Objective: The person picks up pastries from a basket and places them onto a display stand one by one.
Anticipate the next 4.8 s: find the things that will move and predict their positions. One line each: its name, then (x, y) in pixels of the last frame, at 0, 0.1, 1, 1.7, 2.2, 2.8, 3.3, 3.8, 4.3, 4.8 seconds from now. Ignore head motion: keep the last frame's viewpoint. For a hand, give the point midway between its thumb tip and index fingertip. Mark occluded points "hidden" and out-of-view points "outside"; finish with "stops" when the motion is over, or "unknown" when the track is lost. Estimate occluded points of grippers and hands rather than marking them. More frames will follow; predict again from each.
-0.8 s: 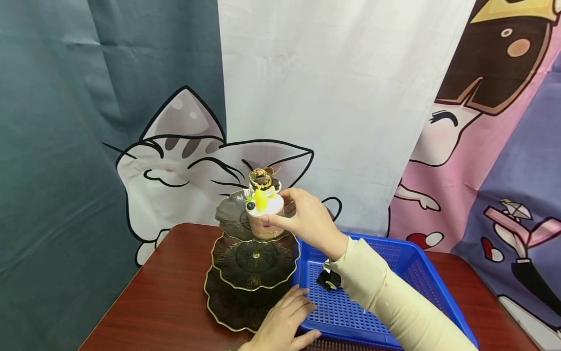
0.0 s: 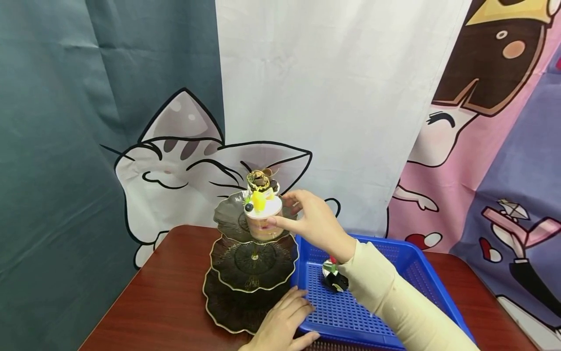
right hand: (274, 211) (275, 211) (289, 213) (300, 219) (309, 223) (315, 231) (318, 237) (320, 243) (325, 250) (330, 254)

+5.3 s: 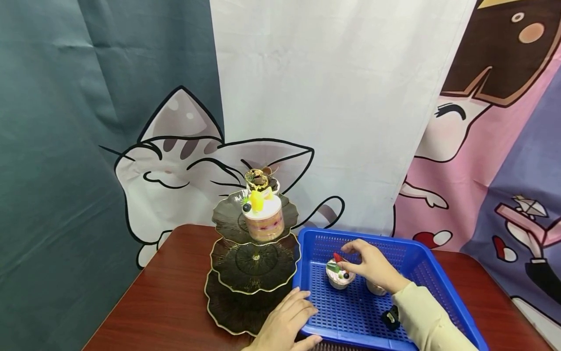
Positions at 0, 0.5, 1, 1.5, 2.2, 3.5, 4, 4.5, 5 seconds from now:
right hand: (340, 259) (340, 264) (338, 267) (339, 269) (339, 272) (339, 274) (340, 273) (340, 271) (341, 269)

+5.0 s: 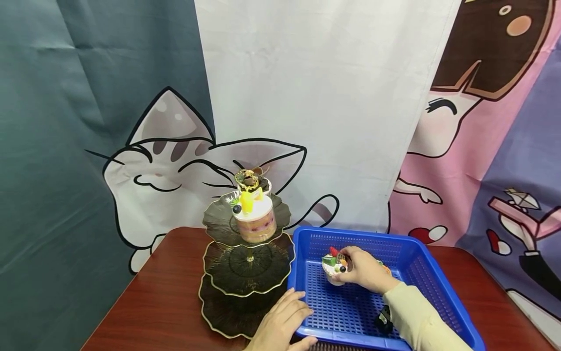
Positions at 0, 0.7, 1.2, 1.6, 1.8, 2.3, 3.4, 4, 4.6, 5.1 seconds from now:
cupcake with pink frosting and mixed fruit: (336, 268) (336, 268) (336, 266) (336, 265) (336, 264) (333, 265) (325, 267) (320, 269) (314, 270) (307, 271)
right hand: (336, 268) (336, 268) (337, 266) (337, 264) (337, 264) (335, 264) (327, 266) (320, 267) (314, 268) (306, 269)

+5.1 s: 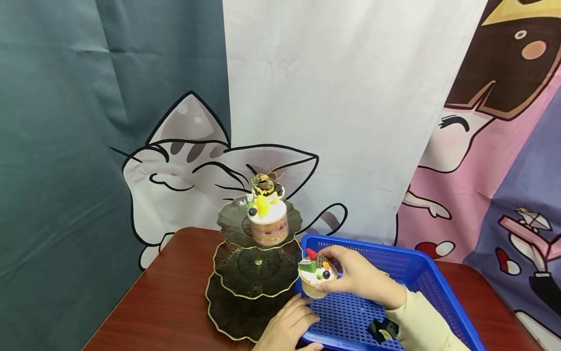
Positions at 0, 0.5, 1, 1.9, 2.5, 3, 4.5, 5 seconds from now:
cupcake with pink frosting and mixed fruit: (316, 276) (310, 275) (295, 273) (274, 272) (261, 275) (256, 271) stops
right hand: (315, 275) (309, 273) (294, 272) (271, 270) (256, 273) stops

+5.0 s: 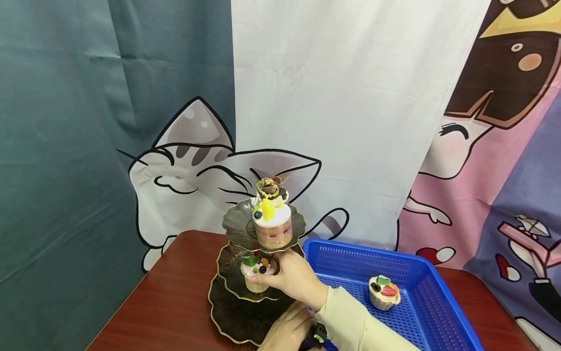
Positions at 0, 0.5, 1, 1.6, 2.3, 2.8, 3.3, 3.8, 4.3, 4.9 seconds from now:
right hand: (257, 272) (262, 276) (268, 274) (281, 265) (293, 259) (303, 258) (311, 259) (318, 262) (325, 266) (330, 267)

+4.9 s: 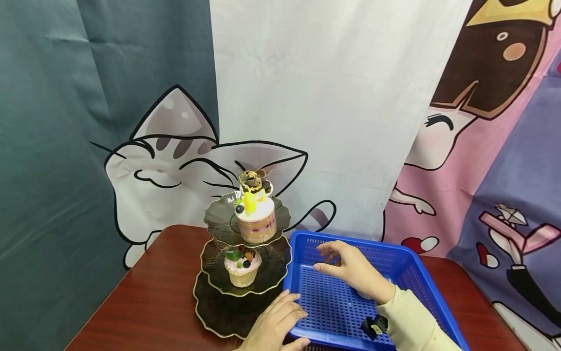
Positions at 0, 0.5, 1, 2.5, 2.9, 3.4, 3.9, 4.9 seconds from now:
cupcake with strawberry slice and green leaf: (366, 292) (366, 292) (366, 292) (366, 292) (366, 292) (366, 292) (375, 279) (375, 280)
right hand: (315, 260) (323, 264) (331, 264) (363, 268) (369, 272) (371, 275) (370, 281) (368, 286)

